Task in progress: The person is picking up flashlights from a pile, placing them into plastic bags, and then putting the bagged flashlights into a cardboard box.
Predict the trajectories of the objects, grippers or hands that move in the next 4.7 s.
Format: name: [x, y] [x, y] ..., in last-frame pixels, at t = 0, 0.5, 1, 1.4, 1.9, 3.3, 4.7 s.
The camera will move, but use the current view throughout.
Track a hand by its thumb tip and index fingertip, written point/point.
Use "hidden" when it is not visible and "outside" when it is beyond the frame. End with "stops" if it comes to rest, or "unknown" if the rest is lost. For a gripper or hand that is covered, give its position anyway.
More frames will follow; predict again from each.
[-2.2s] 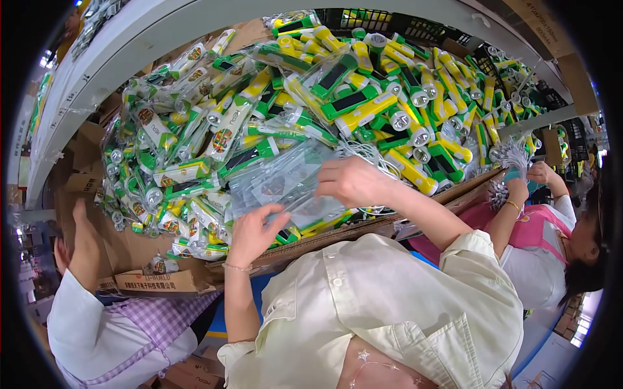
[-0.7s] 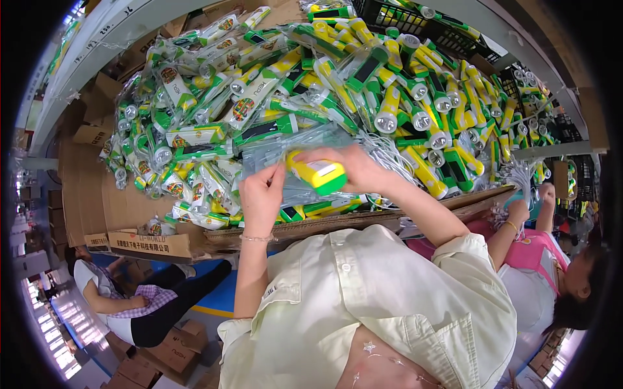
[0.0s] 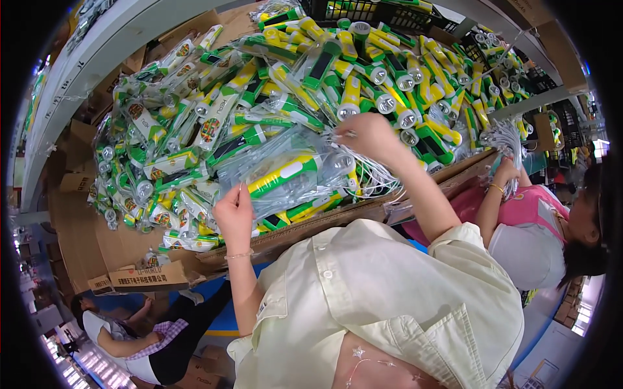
clear plastic bag: [285, 174] [286, 173] [272, 176] [274, 180] [270, 184] hidden hidden
white cable: [341, 139] [326, 78] [267, 161] hidden hidden hidden hidden
clear plastic bag: hidden hidden hidden hidden hidden [272, 176] [297, 199]
left hand: [244, 184]/[249, 187] [247, 180]/[250, 186] [249, 182]/[253, 187] [250, 190]/[251, 183] [250, 187]/[253, 182] [171, 150]/[165, 142] [290, 190]/[283, 191]
right hand: [338, 150]/[336, 138] [379, 102]/[372, 97] [291, 166]/[285, 164] [276, 165]/[274, 160] [272, 175]/[267, 173] [275, 160]/[267, 153] [297, 188]/[295, 183]

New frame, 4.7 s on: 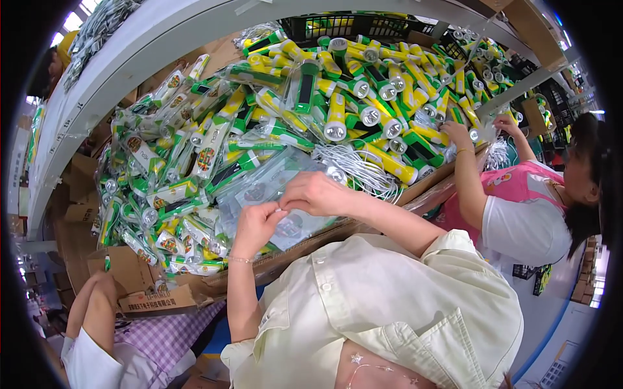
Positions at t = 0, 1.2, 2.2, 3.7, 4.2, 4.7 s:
yellow and green flashlight: [336, 115] [336, 115] [285, 175] [284, 190] [286, 189] [275, 204]
clear plastic bag: [292, 219] [280, 203] [272, 202] [283, 195] [287, 191] [275, 205]
white cable: hidden hidden hidden hidden [360, 157] [233, 233]
left hand: [284, 212]/[278, 213] [256, 203]/[252, 201] [248, 203]/[246, 213] [248, 206]/[246, 200] [249, 207]/[249, 203] [252, 215]/[254, 212]
right hand: [290, 209]/[288, 204] [321, 193]/[312, 191] [290, 193]/[272, 168] [284, 203]/[276, 192] [369, 155]/[367, 150] [262, 202]/[255, 202]

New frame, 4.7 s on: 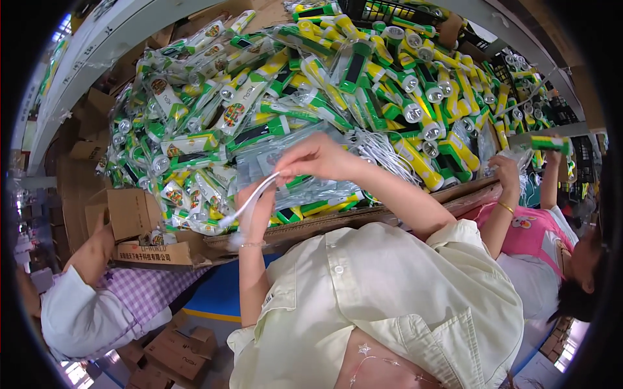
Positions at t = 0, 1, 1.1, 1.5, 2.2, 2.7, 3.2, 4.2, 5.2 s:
yellow and green flashlight: [297, 176] [321, 158] [317, 157] [231, 140] hidden hidden hidden hidden hidden
clear plastic bag: [297, 177] [289, 178] [285, 177] [228, 141] hidden hidden hidden hidden hidden
clear plastic bag: hidden hidden hidden [284, 154] [284, 165] [305, 169] [317, 196] [320, 210] [299, 181]
left hand: [271, 183]/[273, 179] [266, 185]/[267, 182] [264, 185]/[266, 182] [161, 156]/[163, 159] [258, 146]/[257, 135] [287, 180]/[276, 152] [310, 182]/[303, 177] [311, 200]/[307, 196] [255, 173]/[254, 171]
right hand: [289, 173]/[281, 171] [272, 184]/[268, 174] [275, 184]/[274, 175] [299, 113]/[301, 107] [294, 149]/[289, 145] [314, 148]/[311, 145] [329, 174]/[320, 174] [335, 192]/[324, 194] [388, 128]/[385, 121]

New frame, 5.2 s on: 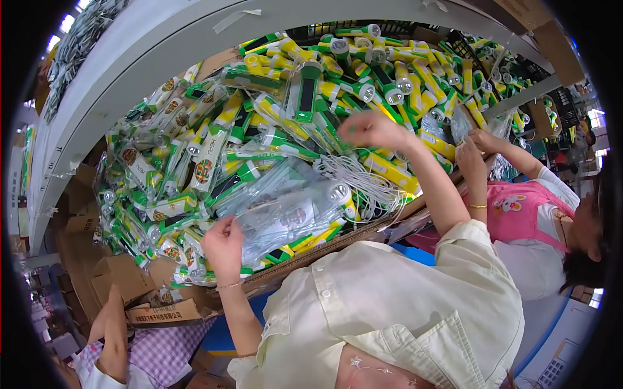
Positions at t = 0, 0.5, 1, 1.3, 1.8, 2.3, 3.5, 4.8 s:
yellow and green flashlight: [356, 119] [352, 120] [273, 234] [284, 212] [284, 208] [283, 208] [264, 213] hidden
clear plastic bag: [280, 220] [285, 217] [283, 228] [285, 215] [285, 207] [285, 206] [266, 211] hidden
white cable: hidden hidden hidden hidden [356, 172] [355, 143] hidden hidden
left hand: [237, 221]/[236, 219] [241, 207]/[236, 210] [253, 218]/[251, 215] [245, 224]/[244, 218] [247, 222]/[247, 224] [247, 220]/[247, 220] [258, 227]/[258, 222] [127, 217]/[118, 215]
right hand: [356, 148]/[351, 141] [345, 125]/[354, 112] [293, 217]/[271, 206] [296, 211]/[277, 197] [360, 177]/[362, 169] [366, 149]/[366, 145] [266, 196]/[265, 190] [270, 190]/[264, 184]

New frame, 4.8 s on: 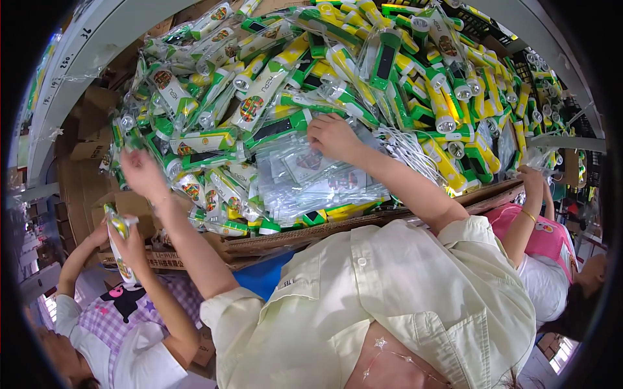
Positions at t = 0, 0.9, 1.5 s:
clear plastic bag: [310, 160] [361, 201] [357, 210]
left hand: [144, 151]/[133, 148] [354, 185]/[349, 178] [332, 200]/[327, 195]
right hand: [315, 147]/[310, 140] [369, 179]/[370, 176] [366, 195]/[365, 195]

